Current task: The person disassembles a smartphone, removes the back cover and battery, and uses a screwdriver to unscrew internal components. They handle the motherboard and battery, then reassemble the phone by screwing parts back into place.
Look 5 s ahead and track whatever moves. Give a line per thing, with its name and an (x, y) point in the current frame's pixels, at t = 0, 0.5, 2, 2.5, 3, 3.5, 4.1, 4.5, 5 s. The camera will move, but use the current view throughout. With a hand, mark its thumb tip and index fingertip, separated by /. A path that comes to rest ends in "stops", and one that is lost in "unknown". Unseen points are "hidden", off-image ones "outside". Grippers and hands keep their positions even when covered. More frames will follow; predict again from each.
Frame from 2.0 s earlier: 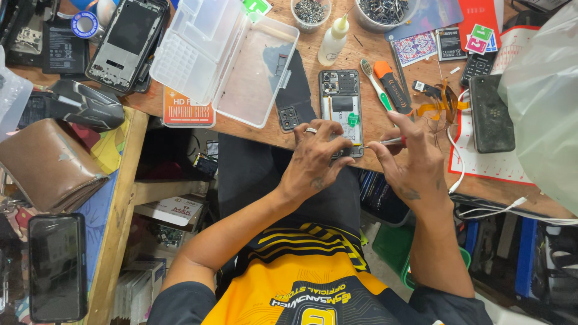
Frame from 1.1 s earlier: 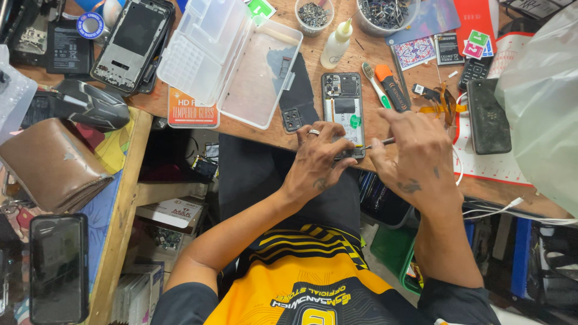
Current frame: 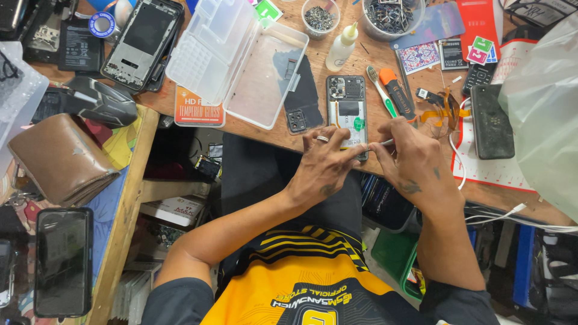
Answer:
silver precision screwdriver with red cap: (383, 144) (362, 122) (312, 98) (383, 141) (382, 152) (374, 150) (374, 151) (371, 150) hidden
left hand: (356, 163)/(369, 143) (220, 74)/(222, 68) (263, 110)/(259, 100) (342, 166)/(334, 146) (340, 164)/(332, 138) stops
right hand: (373, 144)/(386, 129) (351, 124)/(369, 113) (311, 104)/(323, 94) (381, 143)/(396, 134) (376, 154)/(390, 145) (367, 154)/(378, 144) (368, 154)/(379, 144) (364, 153)/(371, 141) (333, 145)/(339, 116)

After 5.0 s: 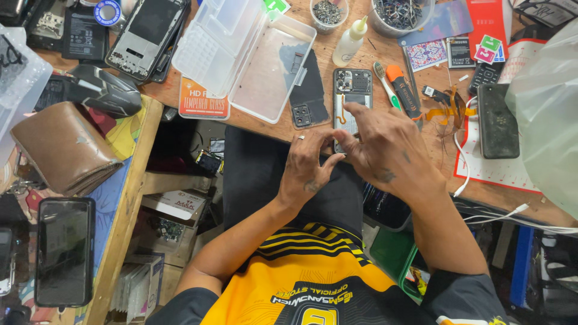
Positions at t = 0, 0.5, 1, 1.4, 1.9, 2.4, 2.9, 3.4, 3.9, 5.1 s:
silver precision screwdriver with red cap: hidden hidden hidden hidden (384, 137) (386, 138) (383, 140) (378, 143) stops
left hand: (343, 158)/(336, 133) (344, 157)/(337, 135) (343, 157)/(339, 133) (342, 157)/(336, 133) (344, 154)/(341, 135) (342, 149)/(338, 143) stops
right hand: (340, 138)/(348, 107) (341, 139)/(344, 125) (340, 136)/(345, 119) (347, 140)/(348, 130) (375, 133)/(383, 126) (381, 134)/(390, 126) (379, 136)/(388, 127) (372, 145)/(381, 133) (375, 147)/(383, 137) (370, 146)/(375, 136)

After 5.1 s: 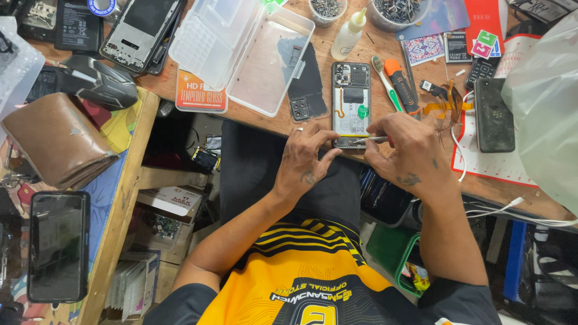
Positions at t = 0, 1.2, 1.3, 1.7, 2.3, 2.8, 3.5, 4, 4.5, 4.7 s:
silver precision screwdriver with red cap: (372, 139) (372, 135) (373, 131) (377, 119) (274, 51) (285, 57) (382, 144) stops
right hand: (368, 140)/(373, 130) (356, 133)/(364, 119) (357, 134)/(357, 119) (358, 122)/(370, 108) (272, 56)/(278, 47) (283, 61)/(293, 52) (377, 150)/(393, 151) (373, 151)/(387, 152) stops

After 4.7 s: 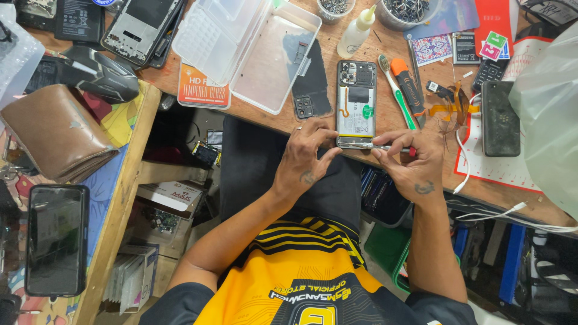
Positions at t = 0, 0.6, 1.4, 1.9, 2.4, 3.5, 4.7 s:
silver precision screwdriver with red cap: (381, 147) (377, 146) hidden hidden (360, 118) (323, 44) (391, 148)
right hand: (376, 152)/(390, 152) (369, 149)/(380, 144) (346, 138)/(346, 121) (345, 135)/(349, 119) (344, 120)/(358, 109) (317, 46)/(331, 39) (396, 150)/(410, 147)

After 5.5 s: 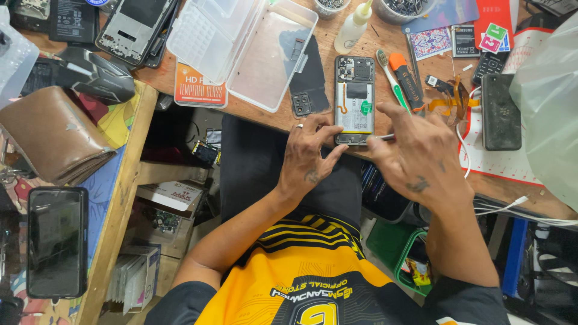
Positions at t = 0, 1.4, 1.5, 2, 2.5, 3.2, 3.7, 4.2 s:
silver precision screwdriver with red cap: (384, 137) (378, 141) (378, 134) (296, 37) (281, 27) (413, 108) (415, 145) (413, 148)
right hand: (373, 140)/(381, 111) (364, 146)/(377, 132) (365, 135)/(379, 126) (293, 41)/(300, 32) (279, 32)/(287, 23) (402, 112)/(421, 109) (410, 148)/(425, 150) (405, 152)/(420, 154)

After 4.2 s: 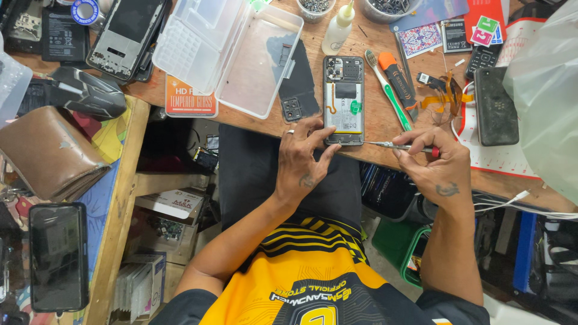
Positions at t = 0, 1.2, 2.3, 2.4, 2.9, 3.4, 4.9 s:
left hand: (337, 148)/(332, 128) (336, 148)/(331, 128) (358, 148)/(351, 135) (359, 145)/(354, 135) (357, 144)/(355, 136) (357, 149)/(354, 142) (348, 152)/(346, 140)
right hand: (398, 151)/(412, 152) (398, 147)/(413, 149) (400, 149)/(418, 151) (399, 149)/(418, 151) (398, 150)/(416, 152) (394, 147)/(413, 142) (390, 144)/(408, 136)

